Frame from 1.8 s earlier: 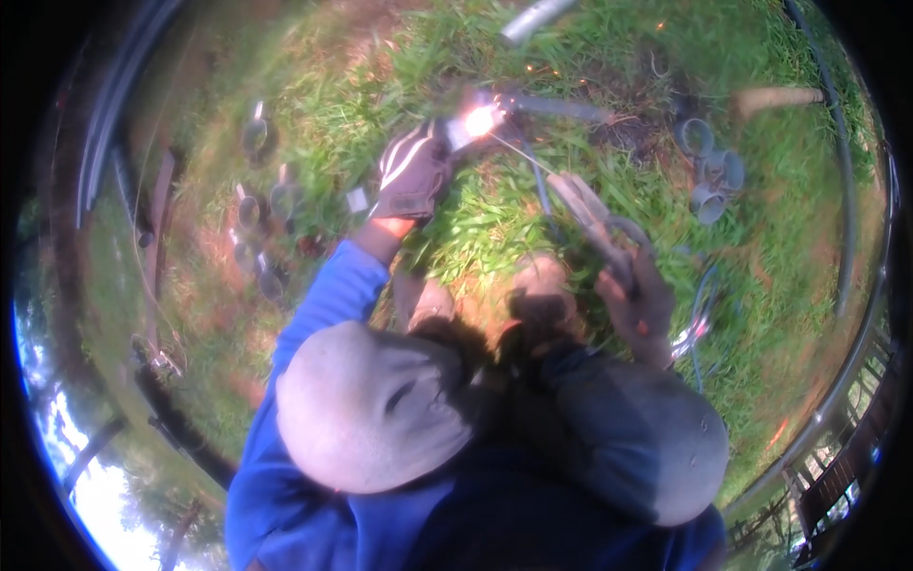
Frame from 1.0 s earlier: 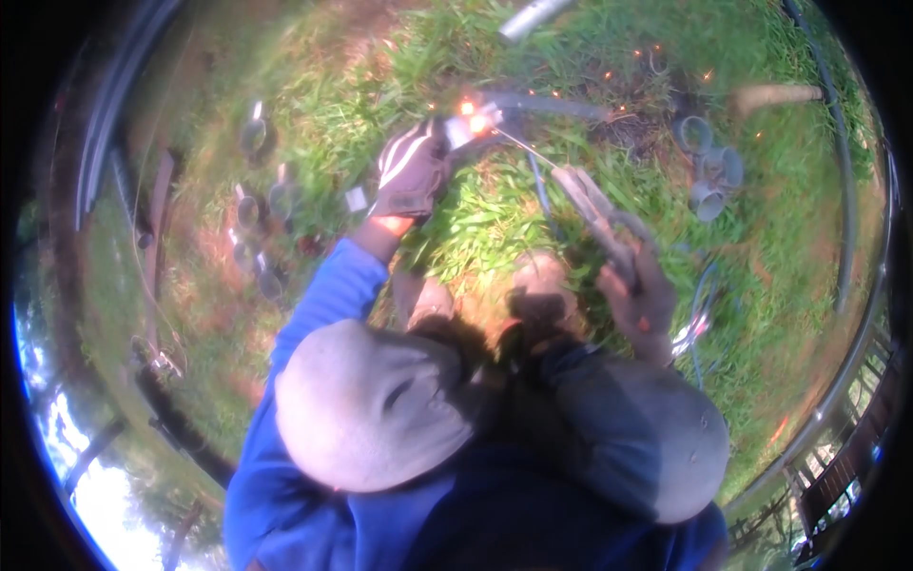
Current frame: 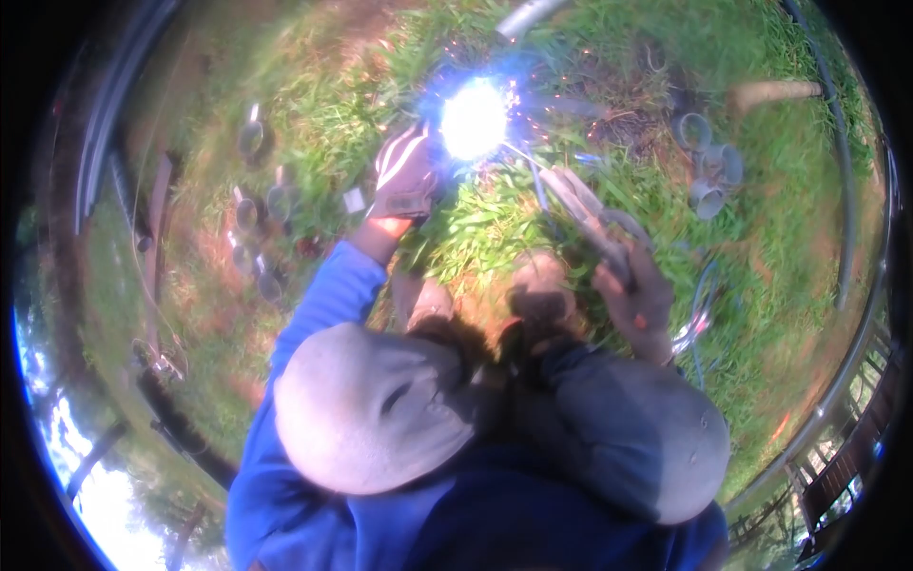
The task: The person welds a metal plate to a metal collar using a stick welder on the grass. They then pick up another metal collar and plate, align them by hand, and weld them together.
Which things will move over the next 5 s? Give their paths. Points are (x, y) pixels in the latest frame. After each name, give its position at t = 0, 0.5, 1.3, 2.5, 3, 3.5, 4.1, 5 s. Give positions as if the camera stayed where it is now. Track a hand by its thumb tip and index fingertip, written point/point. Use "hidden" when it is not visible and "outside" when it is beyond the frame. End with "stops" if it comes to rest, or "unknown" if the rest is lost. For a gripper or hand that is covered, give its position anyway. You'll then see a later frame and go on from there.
left hand: (446, 150)/(450, 148) (451, 151)/(444, 142) (448, 151)/(440, 141) (438, 152)/(438, 134) stops

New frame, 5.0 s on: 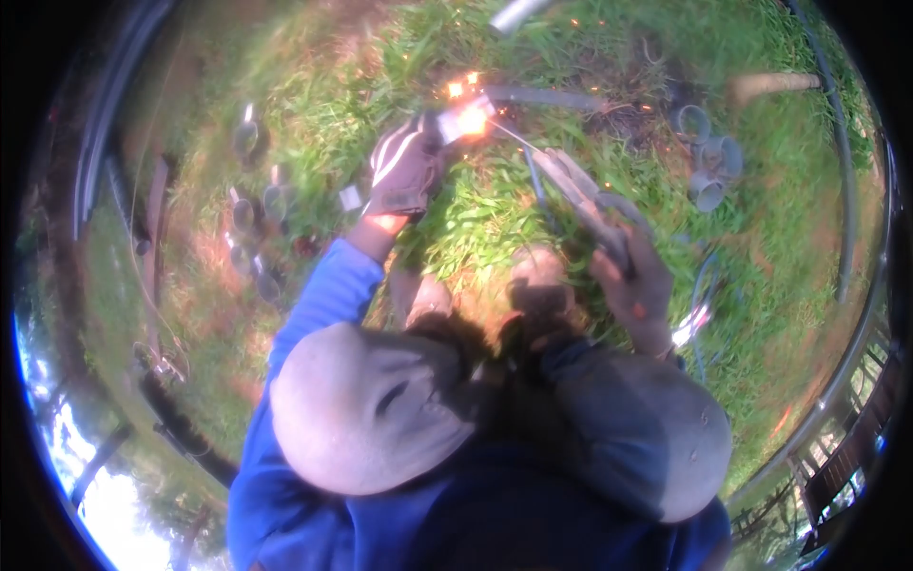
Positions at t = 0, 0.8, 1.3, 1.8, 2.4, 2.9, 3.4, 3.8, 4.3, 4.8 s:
welding electrode holder with rod: (589, 204) (589, 198) (620, 197) (620, 197) (597, 191) (593, 192) (576, 194) stops
metal collar with small plate: (462, 120) (461, 116) (433, 111) (432, 105) (453, 123) (457, 124) (464, 126) stops
left hand: (446, 148)/(437, 126) (441, 140)/(435, 127) (413, 118)/(409, 101) (415, 135)/(420, 116) (438, 138)/(423, 116) (440, 144)/(425, 124) (440, 149)/(432, 121) (444, 146)/(433, 126) (439, 145)/(432, 128) (436, 132)/(431, 142)

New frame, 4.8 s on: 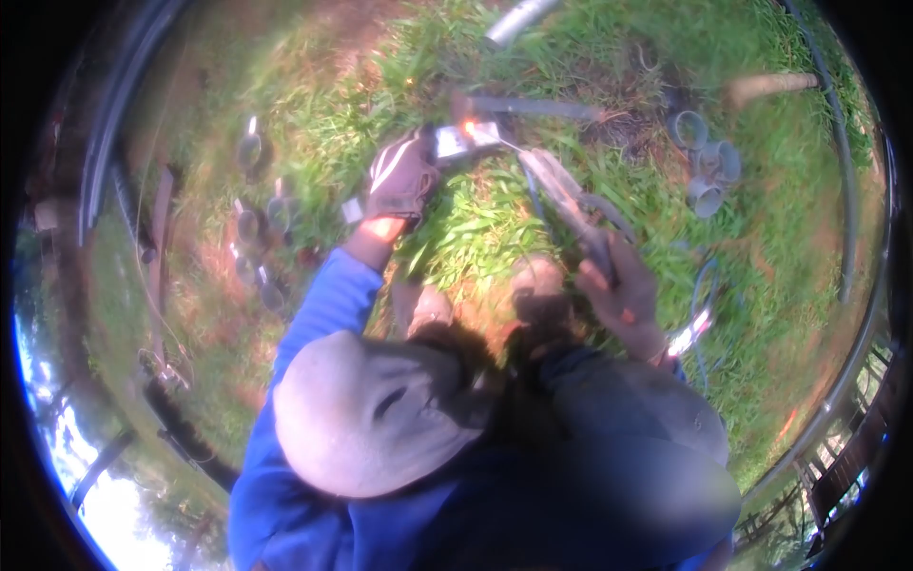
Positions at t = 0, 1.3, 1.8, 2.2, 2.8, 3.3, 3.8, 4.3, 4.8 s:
welding electrode holder with rod: (572, 204) (570, 205) (569, 206) (568, 205) (565, 203) (568, 205) (565, 205) (540, 224) (564, 203)
left hand: (435, 144)/(430, 154) (435, 140)/(430, 158) (437, 146)/(429, 149) (440, 158)/(429, 142) (442, 157)/(430, 146) (441, 156)/(429, 139) (441, 155)/(429, 129) (438, 152)/(431, 141) (438, 156)/(429, 131)
right hand: (587, 262)/(597, 238) (594, 248)/(592, 244) (599, 244)/(593, 244) (596, 246)/(594, 245) (597, 240)/(592, 243) (590, 255)/(592, 240) (597, 243)/(591, 244) (578, 266)/(583, 234) (578, 266)/(592, 230)

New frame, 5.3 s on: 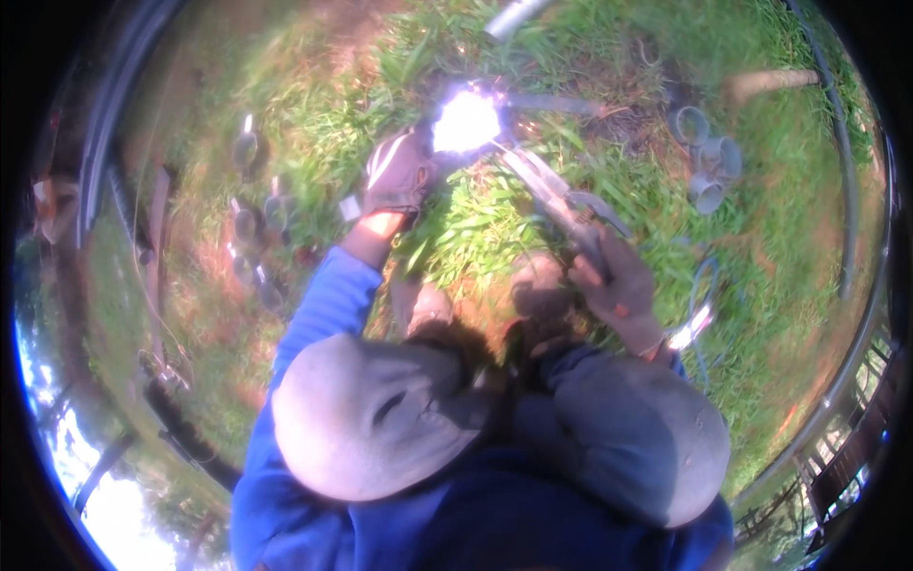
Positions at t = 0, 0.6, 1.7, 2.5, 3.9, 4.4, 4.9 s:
left hand: (428, 145)/(429, 132) (446, 151)/(432, 137) (448, 151)/(439, 134) (446, 152)/(427, 138) (451, 153)/(441, 134) (435, 141)/(428, 134) (448, 152)/(428, 131)

